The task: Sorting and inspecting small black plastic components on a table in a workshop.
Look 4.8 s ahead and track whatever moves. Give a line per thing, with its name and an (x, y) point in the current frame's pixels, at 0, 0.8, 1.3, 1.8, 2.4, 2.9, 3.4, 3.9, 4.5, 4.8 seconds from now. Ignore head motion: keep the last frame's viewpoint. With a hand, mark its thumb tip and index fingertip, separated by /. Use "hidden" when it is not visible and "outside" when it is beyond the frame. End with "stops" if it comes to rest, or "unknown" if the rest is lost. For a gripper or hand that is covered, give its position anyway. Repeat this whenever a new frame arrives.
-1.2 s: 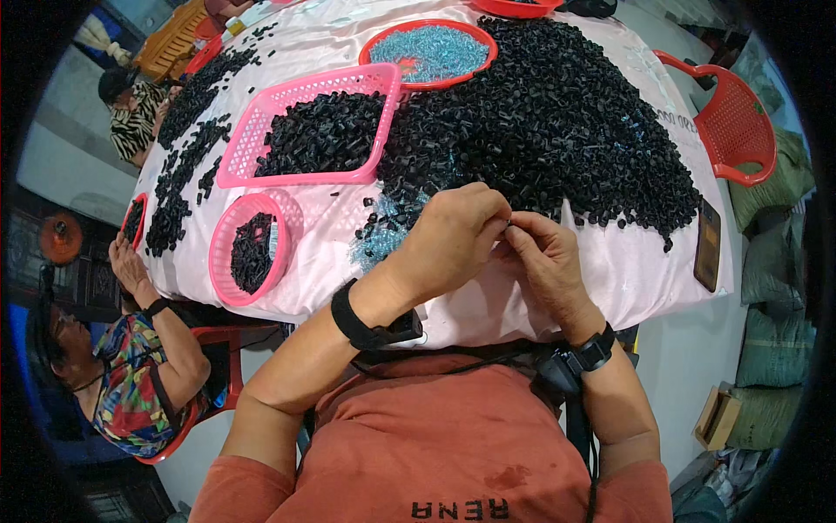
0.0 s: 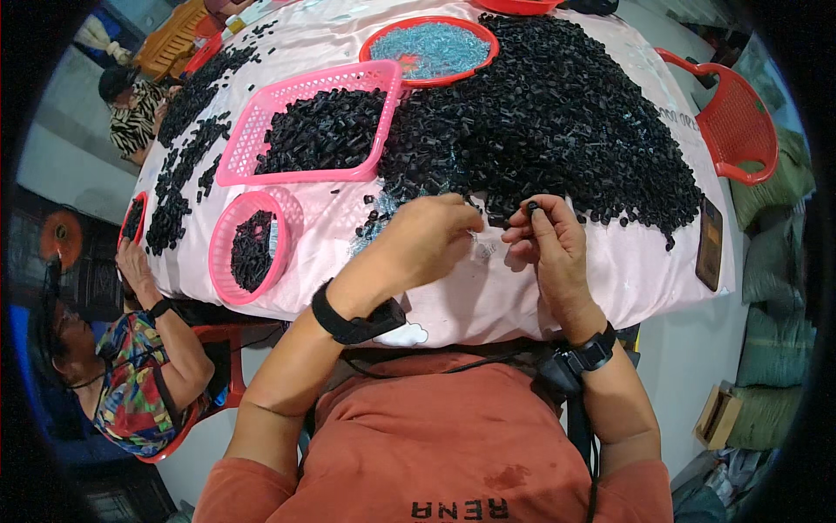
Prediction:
left hand: (466, 242)/(476, 231) (431, 203)/(443, 198) (446, 191)/(453, 187) (459, 190)/(460, 186) (469, 201)/(465, 191) (504, 199)/(507, 192) (521, 208)/(519, 202) (520, 224)/(534, 198) (517, 239)/(531, 199) (512, 234)/(521, 197)
right hand: (533, 210)/(522, 204) (534, 209)/(521, 201) (533, 208)/(519, 201) (530, 211)/(516, 202) (527, 212)/(515, 202) (520, 217)/(509, 206) (519, 218)/(505, 214) (527, 213)/(513, 206) (527, 214)/(513, 212) (522, 219)/(509, 218)

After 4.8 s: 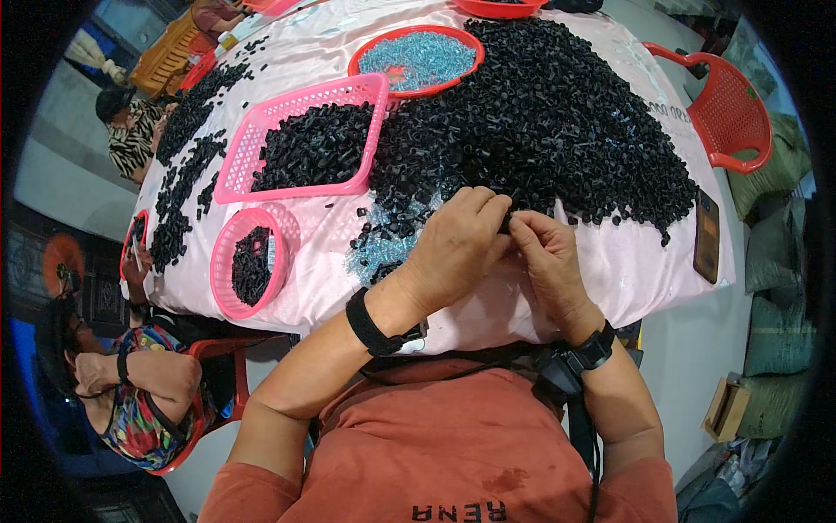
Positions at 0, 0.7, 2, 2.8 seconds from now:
left hand: (504, 239)/(510, 202) (503, 240)/(511, 214) (412, 213)/(422, 170) (422, 211)/(414, 163)
right hand: (513, 224)/(500, 224) (513, 223)/(499, 231) (499, 228)/(490, 220) (490, 255)/(480, 221)

